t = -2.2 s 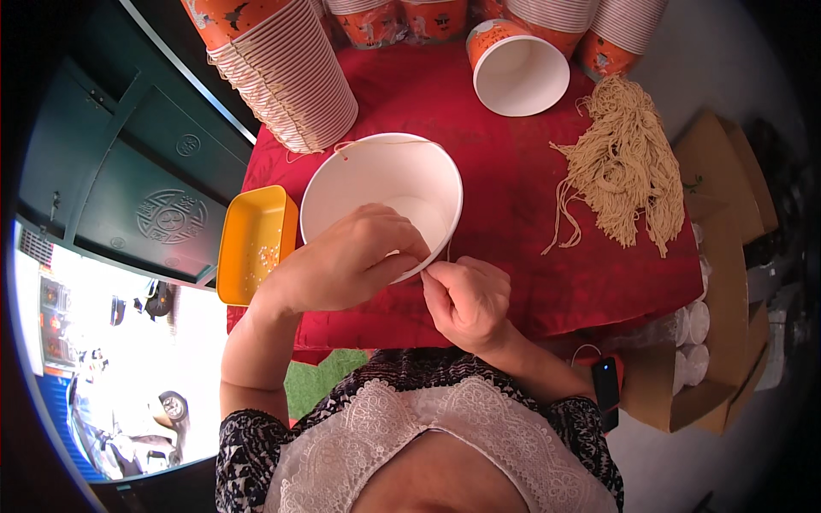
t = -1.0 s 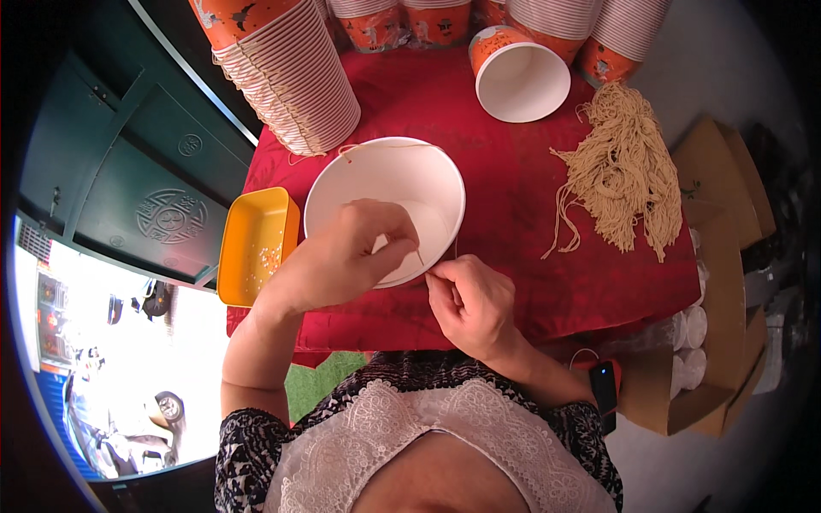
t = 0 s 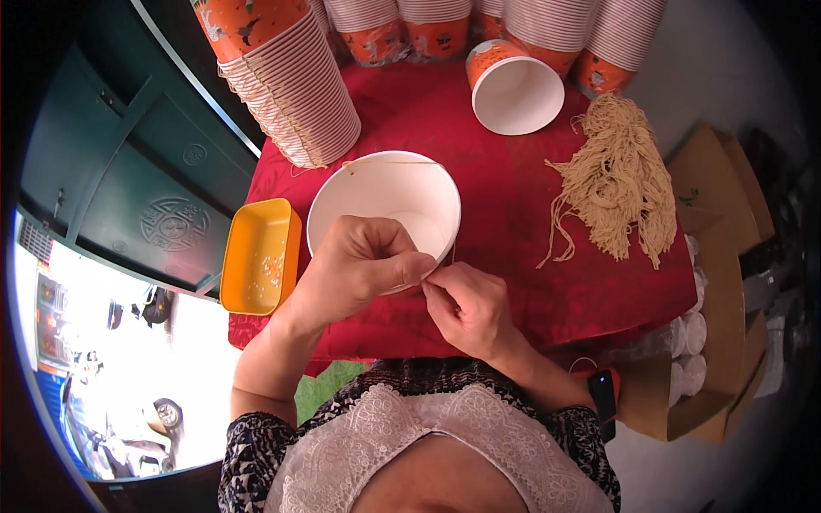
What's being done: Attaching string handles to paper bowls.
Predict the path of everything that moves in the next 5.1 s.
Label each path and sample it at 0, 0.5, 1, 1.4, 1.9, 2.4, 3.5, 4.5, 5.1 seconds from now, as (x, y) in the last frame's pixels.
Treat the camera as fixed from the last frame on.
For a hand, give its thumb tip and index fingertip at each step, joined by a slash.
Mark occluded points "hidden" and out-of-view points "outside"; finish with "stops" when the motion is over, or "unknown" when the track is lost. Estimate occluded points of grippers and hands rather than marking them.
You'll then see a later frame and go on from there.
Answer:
beige string: (452, 251) (433, 223) (445, 208) (438, 215) (438, 221) (420, 206) (423, 231) (409, 215) (408, 210)
left hand: (424, 265)/(403, 280) (426, 273)/(423, 270) (420, 262)/(418, 263) (422, 261)/(418, 265) (425, 264)/(421, 265) (418, 259)/(413, 254) (406, 259)/(405, 257) (400, 246)/(393, 246) (398, 260)/(396, 252)
right hand: (431, 281)/(432, 278) (450, 243)/(443, 222) (464, 249)/(453, 237) (434, 264)/(434, 243) (439, 256)/(440, 252) (432, 267)/(440, 269) (438, 247)/(424, 226) (439, 285)/(440, 283) (431, 257)/(438, 254)

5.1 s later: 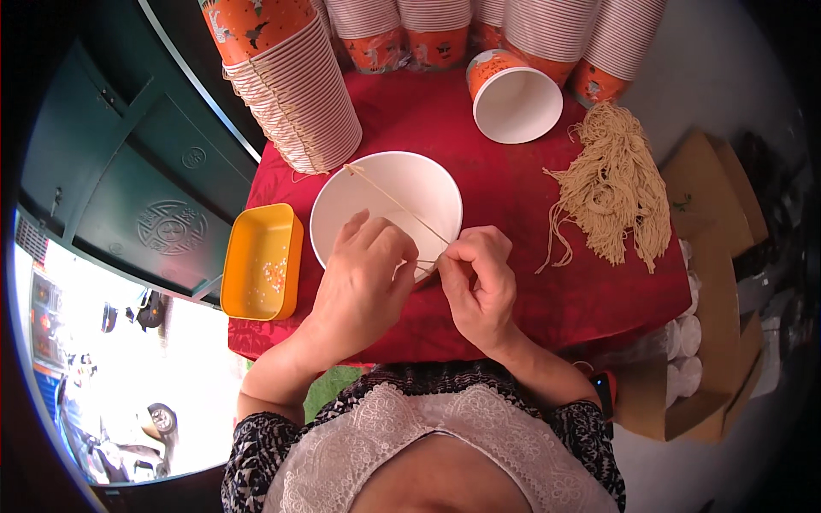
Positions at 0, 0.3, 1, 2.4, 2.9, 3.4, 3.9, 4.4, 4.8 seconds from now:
orange paper bowl with white inside: (387, 209) (387, 209) (387, 209) (387, 209) (387, 209) (370, 177) (174, 165) (169, 21) outside
beige string: (413, 217) (408, 218) (413, 217) (430, 202) (414, 198) (400, 88) (284, 66) (207, 65) hidden
left hand: (404, 266)/(403, 258) (405, 283)/(413, 273) (413, 260)/(415, 252) (404, 283)/(408, 284) (380, 283)/(370, 256) (353, 279)/(348, 264) (138, 232)/(131, 228) (113, 44)/(114, 37) outside
right hand: (435, 263)/(443, 260) (432, 259)/(440, 257) (428, 272)/(433, 269) (451, 243)/(462, 245) (451, 268)/(444, 247) (449, 231)/(464, 221) (442, 227)/(449, 176) (463, 223)/(461, 210) (462, 227)/(459, 217)

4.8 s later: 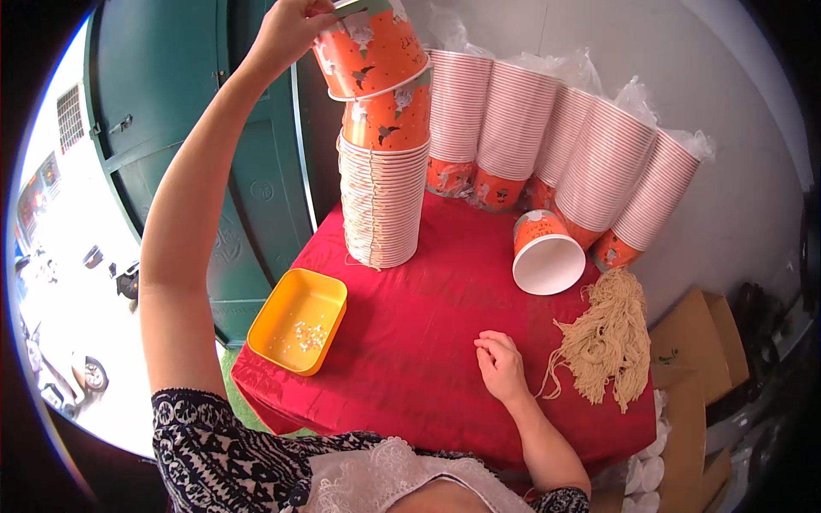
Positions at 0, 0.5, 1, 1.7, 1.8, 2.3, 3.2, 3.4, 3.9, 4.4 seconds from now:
orange paper bowl with white inside: (369, 49) (398, 75) (397, 88) (392, 100) (394, 102) (391, 106) (391, 103) (398, 104) (397, 113) (397, 113)
left hand: (327, 16)/(326, 14) (389, 33)/(387, 28) (392, 45)/(392, 40) (390, 59)/(388, 55) (391, 61)/(388, 58) (386, 65)/(387, 64) (381, 69)/(379, 61) (381, 67)/(382, 56) (483, 155)/(479, 144) (485, 282)/(486, 286)
right hand: (478, 351)/(477, 343) (482, 352)/(480, 345) (484, 352)/(483, 345) (485, 352)/(483, 345) (485, 352)/(483, 346) (484, 352)/(482, 345) (475, 347)/(473, 342) (481, 343)/(481, 335) (576, 265)/(582, 251) (568, 241)/(573, 240)

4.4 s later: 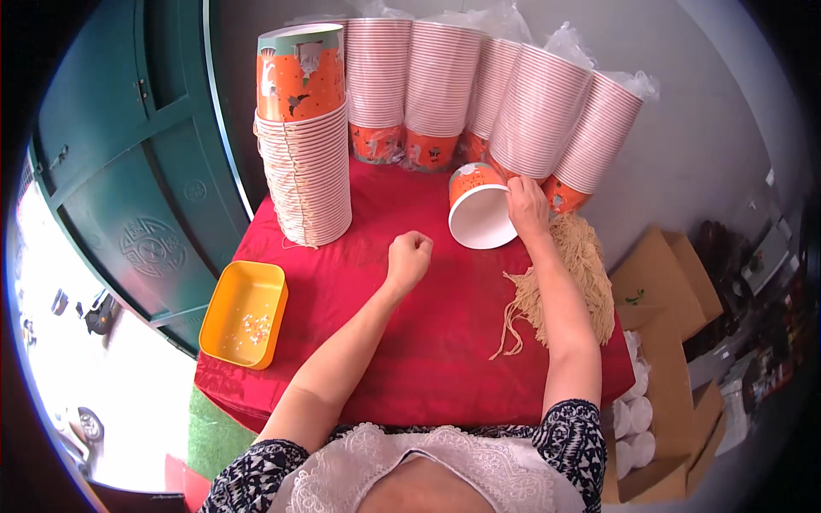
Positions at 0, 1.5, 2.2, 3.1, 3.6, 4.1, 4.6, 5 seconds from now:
orange paper bowl with white inside: (485, 214) (467, 225) (428, 274) (401, 303) (411, 298) (431, 297) (384, 284) (382, 288)
left hand: (426, 243)/(427, 247) (406, 232)/(409, 214) (426, 340)/(372, 232) (404, 349)/(400, 332) (396, 347)/(391, 340) (388, 345)/(385, 344) (255, 305)/(252, 305) (235, 308)/(236, 305)
right hand: (507, 190)/(511, 188) (508, 206)/(515, 206) (472, 275)/(466, 286) (426, 347)/(431, 337) (407, 356)/(413, 345) (402, 358)/(401, 346) (386, 339)/(381, 326) (445, 327)/(445, 316)

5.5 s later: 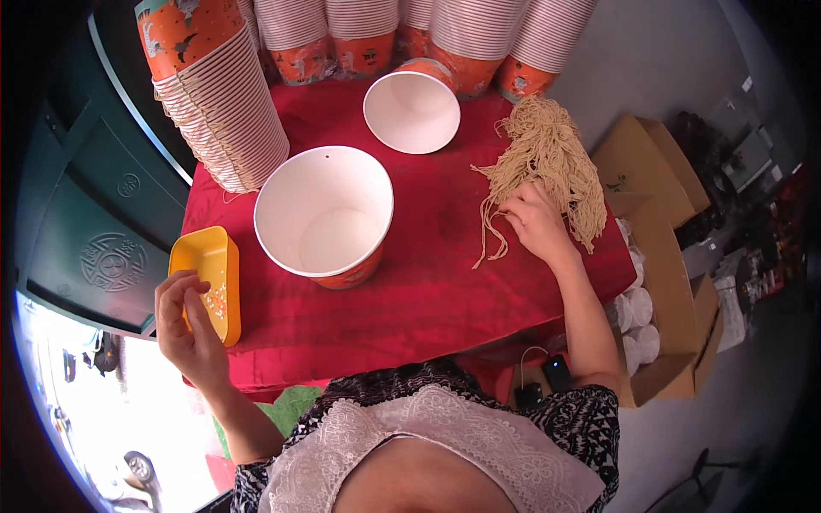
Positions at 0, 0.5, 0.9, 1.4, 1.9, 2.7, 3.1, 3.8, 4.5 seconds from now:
orange paper bowl with white inside: (325, 215) (325, 215) (325, 215) (325, 215) (325, 215) (325, 215) (325, 215) (329, 235) (328, 246)
beige string: (486, 224) (484, 223) (462, 254) (392, 295) (437, 274) (435, 282) (434, 283) (446, 274) (445, 270)
left hand: (188, 290)/(195, 282) (244, 297)/(253, 289) (324, 315)/(338, 307) (378, 327)/(383, 324) (368, 340)/(369, 341) (359, 343)/(351, 341) (284, 291)/(286, 265) (339, 293)/(337, 291) (321, 289)/(322, 279)
right hand: (509, 215)/(508, 208) (492, 217)/(494, 215) (459, 265)/(466, 261) (406, 288)/(414, 288) (396, 320)/(390, 304) (376, 342)/(381, 339) (379, 331)/(382, 334) (398, 307)/(409, 320) (389, 307)/(404, 318)

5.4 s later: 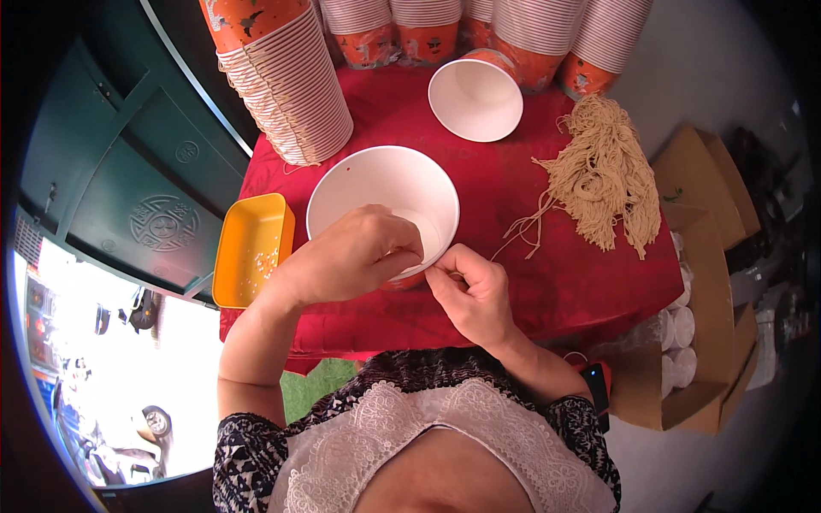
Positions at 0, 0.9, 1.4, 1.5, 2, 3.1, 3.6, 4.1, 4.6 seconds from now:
orange paper bowl with white inside: (384, 208) (374, 188) stops
beige string: (498, 250) (517, 230) (539, 215) (540, 214) (530, 220) (529, 218) (535, 216) (453, 221) (519, 224)
left hand: (412, 263)/(411, 258) (429, 218)/(421, 229) (433, 219)/(427, 221) (433, 217)/(427, 221) (429, 219)/(425, 223) (420, 218)/(416, 208) (425, 218)/(420, 212) (411, 208)/(407, 209) (416, 223)/(410, 216)
right hand: (429, 267)/(436, 279) (445, 229)/(442, 226) (458, 221)/(445, 226) (463, 211)/(450, 208) (444, 215)/(446, 208) (446, 203)/(430, 186) (442, 215)/(438, 210) (456, 240)/(460, 241) (447, 221)/(450, 217)

